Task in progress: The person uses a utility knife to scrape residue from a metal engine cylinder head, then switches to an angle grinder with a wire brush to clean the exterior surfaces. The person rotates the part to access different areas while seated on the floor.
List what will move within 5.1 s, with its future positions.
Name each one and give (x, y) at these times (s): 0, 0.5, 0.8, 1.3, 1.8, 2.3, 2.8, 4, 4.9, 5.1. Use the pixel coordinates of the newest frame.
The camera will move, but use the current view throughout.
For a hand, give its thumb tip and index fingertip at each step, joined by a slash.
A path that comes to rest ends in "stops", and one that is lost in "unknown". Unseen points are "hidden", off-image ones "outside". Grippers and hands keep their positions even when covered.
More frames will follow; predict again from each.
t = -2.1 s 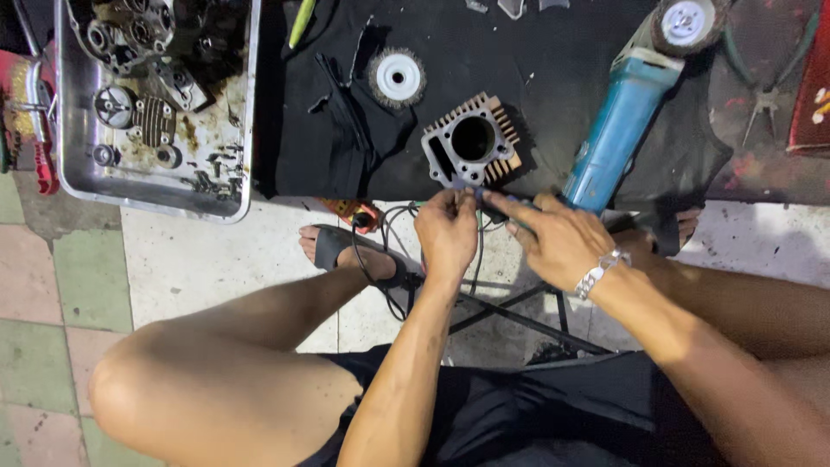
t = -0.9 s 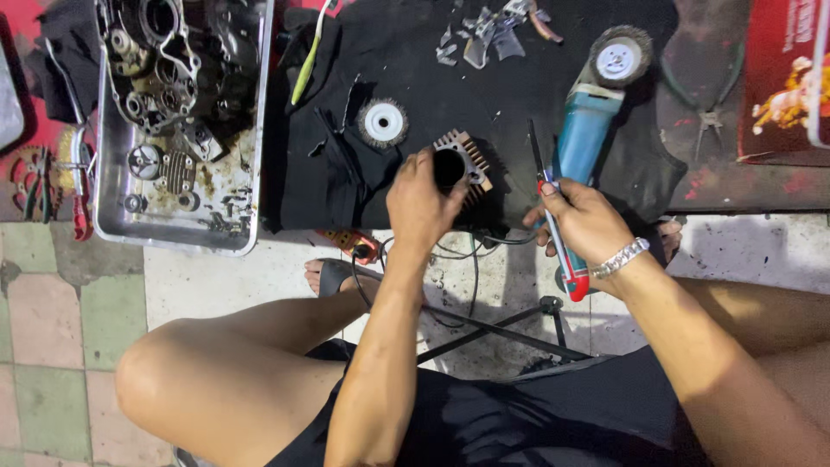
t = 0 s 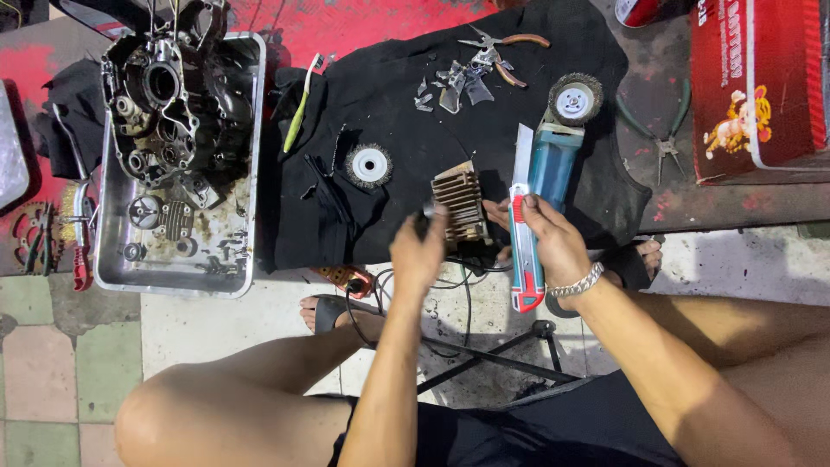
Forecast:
finned metal engine cylinder: (459, 205) (444, 198) (441, 201) (443, 198) (443, 196) (447, 198) (443, 198) (443, 192) (460, 205) (455, 208)
teal and red utility knife: (524, 240) (519, 241) (511, 242) (513, 240) (512, 242) (513, 238) (507, 234) (515, 245) (523, 261) (530, 247)
left hand: (446, 213)/(412, 213) (429, 221)/(419, 212) (428, 228)/(429, 214) (428, 224)/(420, 212) (411, 182)/(405, 188) (392, 199)/(407, 200) (392, 201)/(419, 208) (448, 207)/(426, 187) (449, 245)/(460, 217) (495, 255)/(479, 253)
right hand: (526, 199)/(502, 203) (515, 206)/(504, 203) (507, 208)/(497, 206) (508, 205)/(496, 211) (501, 207)/(494, 211) (505, 203)/(497, 211) (503, 204)/(493, 212) (510, 210)/(504, 211) (520, 229)/(511, 225) (538, 212)/(525, 212)

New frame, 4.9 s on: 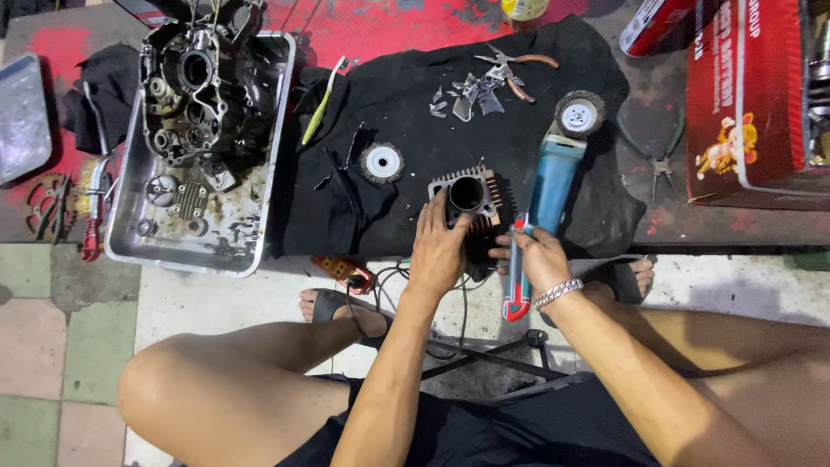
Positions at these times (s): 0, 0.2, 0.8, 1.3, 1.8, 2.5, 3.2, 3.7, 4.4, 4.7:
teal and red utility knife: (519, 262) (526, 247) (539, 241) (543, 234) (541, 239) (546, 243) (523, 241) (420, 165) (427, 138) (427, 138)
left hand: (452, 240)/(465, 213) (495, 248)/(480, 248) (537, 273)/(526, 264) (531, 274)/(526, 270) (530, 275)/(525, 274) (530, 275)/(529, 274) (519, 268)/(516, 268) (447, 202)/(420, 183) (476, 193)/(446, 166) (477, 205)/(449, 178)
right hand: (518, 232)/(509, 229) (536, 215)/(524, 215) (545, 206)/(531, 215) (586, 179)/(572, 180) (565, 190)/(562, 195) (582, 189)/(579, 194) (525, 227)/(512, 215) (545, 204)/(545, 192) (526, 194)/(554, 196) (517, 199)/(570, 184)

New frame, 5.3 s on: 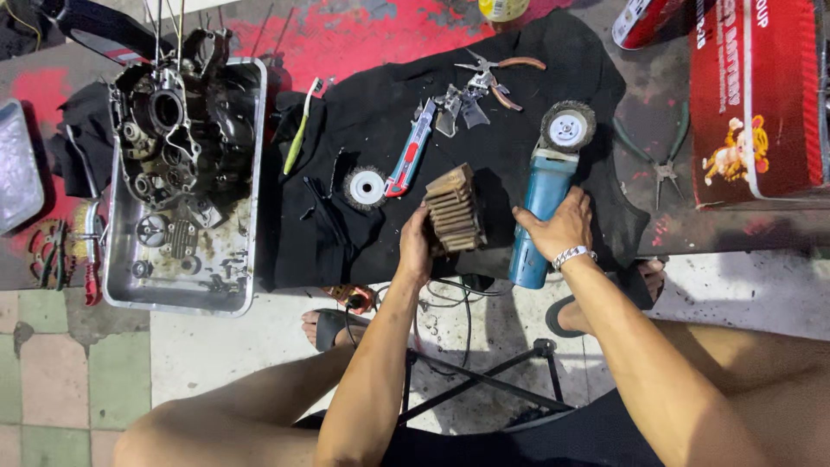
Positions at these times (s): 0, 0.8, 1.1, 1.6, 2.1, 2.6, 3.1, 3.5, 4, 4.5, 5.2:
finned metal engine cylinder: (454, 209) (465, 204) (475, 189) (487, 206) (492, 202) (492, 202) (492, 202) (501, 205) (505, 202) (504, 198) (505, 193)
blue angle grinder with wire brush: (547, 192) (560, 195) (603, 221) (619, 285) (603, 299) (595, 286) (581, 289) (565, 277) (561, 268) (565, 259) (562, 258)
left hand: (420, 207)/(440, 208) (480, 240)/(432, 168) (471, 191)/(443, 173) (480, 230)/(474, 247) (519, 326)/(498, 275) (571, 423)/(551, 326) (454, 281)/(440, 250) (480, 255)/(465, 201) (480, 249)/(469, 204) stops
right hand: (517, 211)/(573, 191) (541, 210)/(547, 207) (579, 241)/(589, 212) (639, 287)/(591, 263) (589, 292)/(584, 260) (582, 275)/(580, 261) (566, 327)/(611, 256) (557, 317)/(592, 250) (546, 306)/(576, 242) (546, 295)/(581, 233) (547, 296)/(575, 233)

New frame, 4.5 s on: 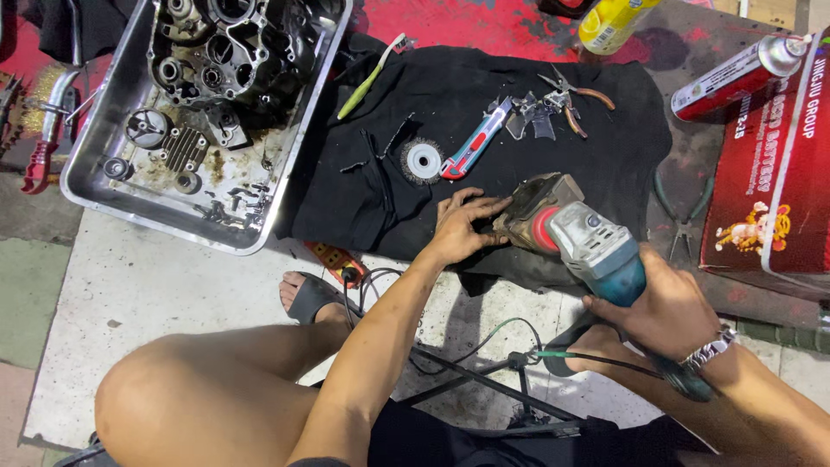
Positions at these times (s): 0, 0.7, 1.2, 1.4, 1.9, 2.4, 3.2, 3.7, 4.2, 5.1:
blue angle grinder with wire brush: (616, 272) (609, 272) (602, 273) (611, 269) (601, 270) (603, 286) (621, 269) (645, 251) (639, 254) (628, 282)
right hand: (586, 301)/(627, 255) (581, 303)/(618, 254) (571, 301)/(611, 254) (579, 299)/(620, 256) (573, 302)/(618, 268) (574, 316)/(617, 279) (591, 301)/(633, 255) (614, 288)/(659, 249) (622, 289)/(667, 246) (600, 315)/(644, 267)

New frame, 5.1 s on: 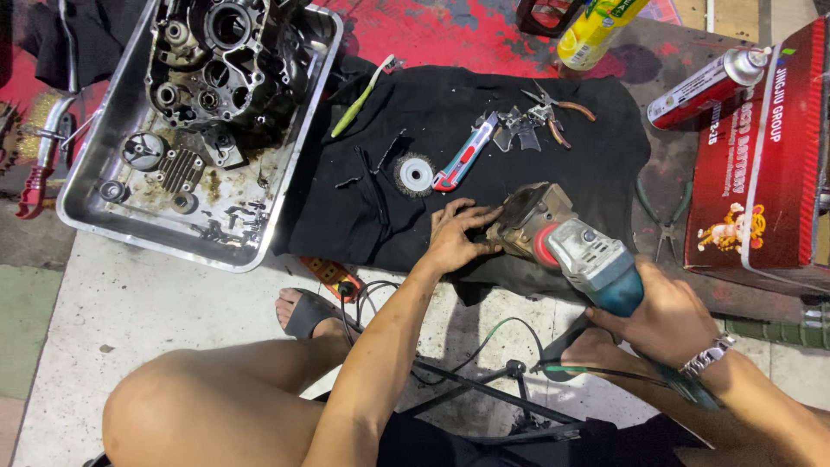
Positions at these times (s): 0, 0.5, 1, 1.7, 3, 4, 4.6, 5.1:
blue angle grinder with wire brush: (612, 282) (584, 303) (592, 300) (630, 277) (613, 264) (632, 238) (642, 239) (634, 232)
right hand: (588, 314)/(627, 267) (566, 339)/(597, 298) (564, 327)/(599, 288) (602, 309)/(635, 261) (599, 296)/(643, 239) (605, 272)/(643, 233) (614, 272)/(651, 234) (611, 263)/(657, 225)

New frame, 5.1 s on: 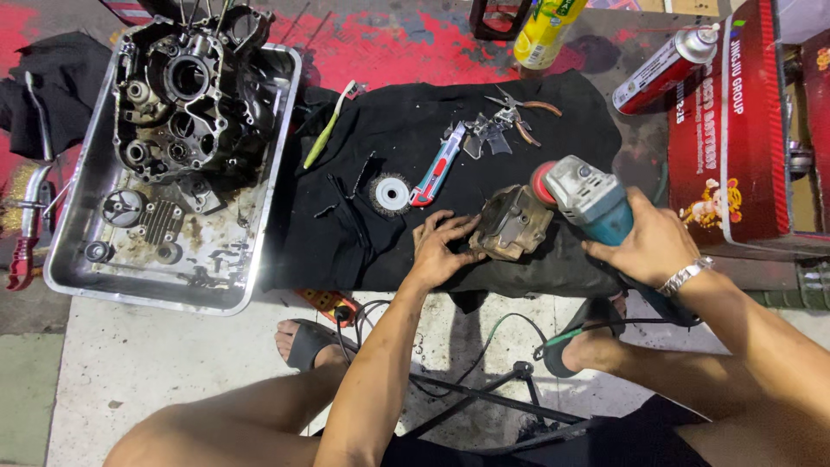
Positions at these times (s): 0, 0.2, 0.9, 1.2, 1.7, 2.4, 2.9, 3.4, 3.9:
blue angle grinder with wire brush: (604, 214) (600, 217) (596, 213) (606, 222) (623, 244) (632, 284) (600, 285) (588, 289) (577, 303)
left hand: (484, 261)/(478, 221) (484, 261)/(478, 221) (482, 263)/(477, 223) (482, 264)/(477, 224) (477, 262)/(471, 216) (502, 252)/(480, 213) (509, 244)/(479, 219) (514, 234)/(482, 226) (511, 233)/(484, 229)
right hand: (587, 249)/(626, 204) (581, 247)/(619, 202) (579, 246)/(620, 192) (595, 257)/(637, 209) (603, 278)/(633, 243) (615, 321)/(646, 283) (592, 323)/(619, 289) (584, 326)/(604, 281) (570, 341)/(588, 288)

